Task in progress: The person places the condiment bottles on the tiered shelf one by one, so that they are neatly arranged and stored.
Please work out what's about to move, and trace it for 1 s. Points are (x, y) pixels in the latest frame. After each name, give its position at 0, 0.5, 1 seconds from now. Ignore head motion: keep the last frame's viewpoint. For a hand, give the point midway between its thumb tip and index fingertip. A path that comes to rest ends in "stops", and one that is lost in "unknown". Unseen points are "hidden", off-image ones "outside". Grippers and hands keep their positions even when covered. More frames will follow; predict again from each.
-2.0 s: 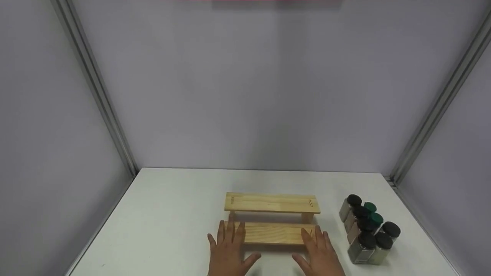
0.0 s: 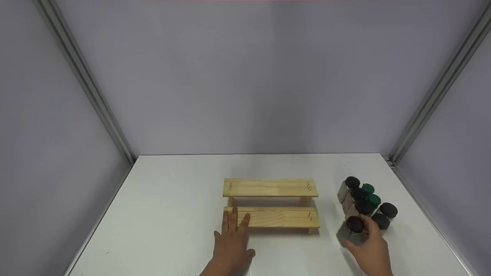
black-capped jar of dark green herbs: (350, 230) (349, 230) (344, 217)
right hand: (351, 227) (346, 229) (342, 215)

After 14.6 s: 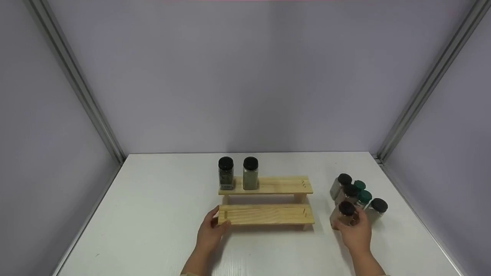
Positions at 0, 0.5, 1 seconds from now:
black-capped jar of orange-brown spice: (343, 215) (339, 210) (328, 188)
right hand: (344, 214) (341, 206) (329, 186)

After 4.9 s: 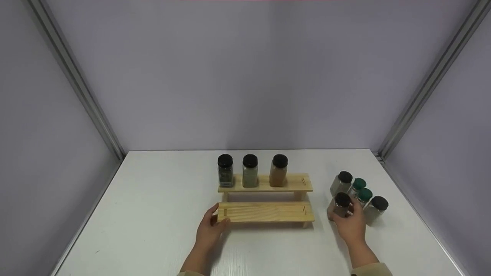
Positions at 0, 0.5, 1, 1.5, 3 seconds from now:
black-capped jar of dark brown spice: (338, 206) (335, 209) (333, 190) (320, 174) (304, 170)
right hand: (339, 205) (337, 207) (333, 189) (319, 172) (333, 180)

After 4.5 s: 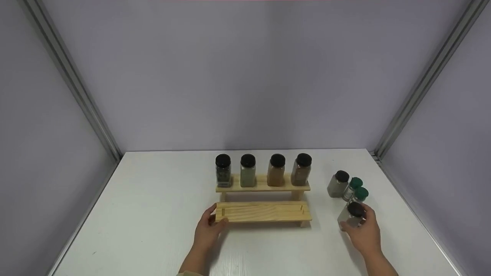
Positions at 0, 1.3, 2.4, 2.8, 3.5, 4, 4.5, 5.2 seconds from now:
black-capped jar of off-white spice: (351, 216) (281, 204) (231, 206) (227, 205) stops
black-capped jar of gray-beige spice: (338, 184) (338, 184) (338, 184) (338, 184) (338, 184) (337, 183) (333, 187) (331, 200)
right hand: (352, 214) (276, 202) (226, 203) (222, 202) (283, 198) (336, 180) (333, 184) (332, 199)

